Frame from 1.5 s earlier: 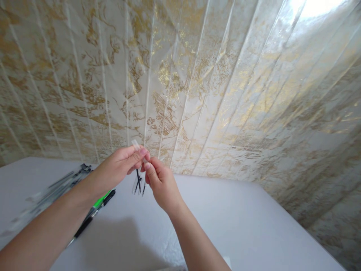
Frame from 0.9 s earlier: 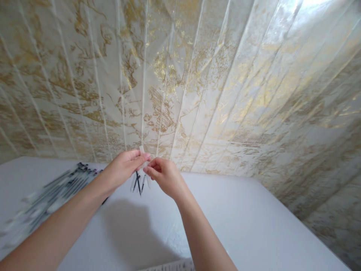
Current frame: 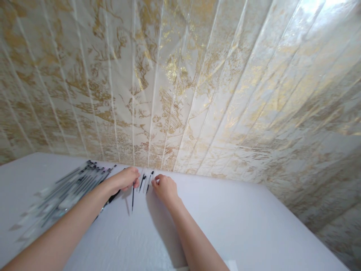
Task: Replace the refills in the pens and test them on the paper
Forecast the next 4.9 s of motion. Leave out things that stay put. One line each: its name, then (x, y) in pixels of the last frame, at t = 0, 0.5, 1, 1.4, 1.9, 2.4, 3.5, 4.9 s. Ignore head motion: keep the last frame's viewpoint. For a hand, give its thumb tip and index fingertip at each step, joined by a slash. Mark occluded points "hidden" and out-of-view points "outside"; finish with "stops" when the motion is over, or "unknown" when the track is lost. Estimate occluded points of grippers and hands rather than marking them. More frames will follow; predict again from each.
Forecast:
thin black pen refill: (133, 196) (136, 196) (141, 193) (144, 193) (156, 181) (158, 182) (151, 186) (151, 188)
left hand: (144, 176)/(139, 178) (145, 176)/(142, 177) (149, 172)/(147, 173) (151, 171)/(151, 169) (151, 160)/(147, 163) (148, 167)/(148, 166) (145, 176)/(145, 175) (156, 159)/(164, 168)

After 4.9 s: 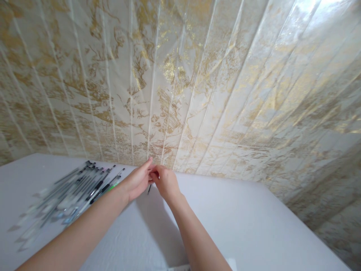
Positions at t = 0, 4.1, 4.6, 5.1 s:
left hand: (154, 159)/(162, 168) (149, 163)/(149, 166) (109, 167)/(106, 170) (117, 166)/(100, 172)
right hand: (154, 175)/(151, 175) (157, 189)/(152, 180) (157, 178)/(155, 170) (158, 176)/(154, 171)

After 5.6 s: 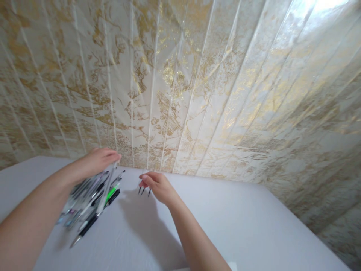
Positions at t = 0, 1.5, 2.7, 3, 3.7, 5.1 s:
clear pen barrel: hidden (199, 157) (163, 205) (163, 203) (162, 205) (167, 202)
right hand: (144, 176)/(137, 180) (198, 159)/(189, 161) (167, 198)/(161, 214) (168, 196)/(162, 210) (166, 199)/(163, 211) (169, 208)/(164, 203)

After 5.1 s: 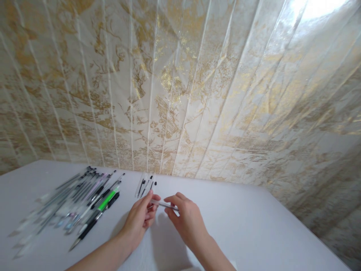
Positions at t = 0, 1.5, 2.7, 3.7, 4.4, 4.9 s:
clear pen barrel: (166, 205) (172, 208) (159, 187) hidden hidden hidden
thin black pen refill: hidden hidden (137, 192) (157, 193) stops
left hand: (156, 190)/(159, 197) (151, 185)/(157, 192) (136, 164)/(134, 175) (148, 166)/(150, 166) (155, 165)/(162, 167) (159, 199)/(160, 191)
right hand: (168, 210)/(163, 206) (179, 214)/(180, 217) (162, 186)/(161, 188) (160, 183)/(162, 190) (156, 179)/(154, 176) (165, 182)/(165, 182)

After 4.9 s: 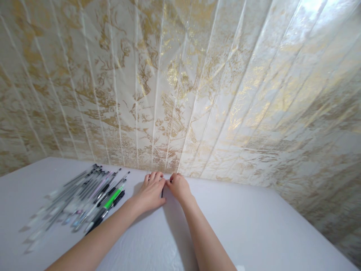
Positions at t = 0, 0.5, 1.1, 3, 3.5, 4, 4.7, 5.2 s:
left hand: (164, 198)/(165, 190) (163, 193)/(164, 180) (159, 183)/(163, 175) unknown
right hand: (170, 181)/(170, 182) (171, 184)/(167, 179) (168, 197)/(164, 186) (169, 187)/(165, 184) (168, 186)/(166, 185) (156, 163)/(142, 175) (158, 163)/(153, 174) (163, 162)/(165, 172)

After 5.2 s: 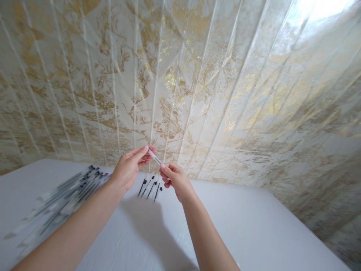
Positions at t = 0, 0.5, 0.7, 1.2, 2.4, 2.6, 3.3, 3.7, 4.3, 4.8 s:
clear pen barrel: (159, 162) (160, 161) (160, 164) (161, 161) (161, 164) (166, 163) (161, 163) (150, 156) (168, 185) (165, 187)
left hand: (151, 147)/(154, 149) (148, 146)/(151, 147) (149, 147)/(151, 148) (147, 147)/(150, 147) (146, 148)/(148, 148) (146, 161)/(150, 159) (143, 155)/(150, 157) (159, 150)/(157, 160) (143, 177)/(139, 178) (143, 179)/(141, 181)
right hand: (161, 163)/(162, 173) (161, 164)/(166, 171) (164, 161)/(161, 177) (162, 165)/(168, 171) (162, 165)/(161, 172) (172, 167)/(169, 166) (170, 171)/(167, 175) (155, 167)/(151, 165) (175, 186)/(174, 188) (166, 187)/(167, 191)

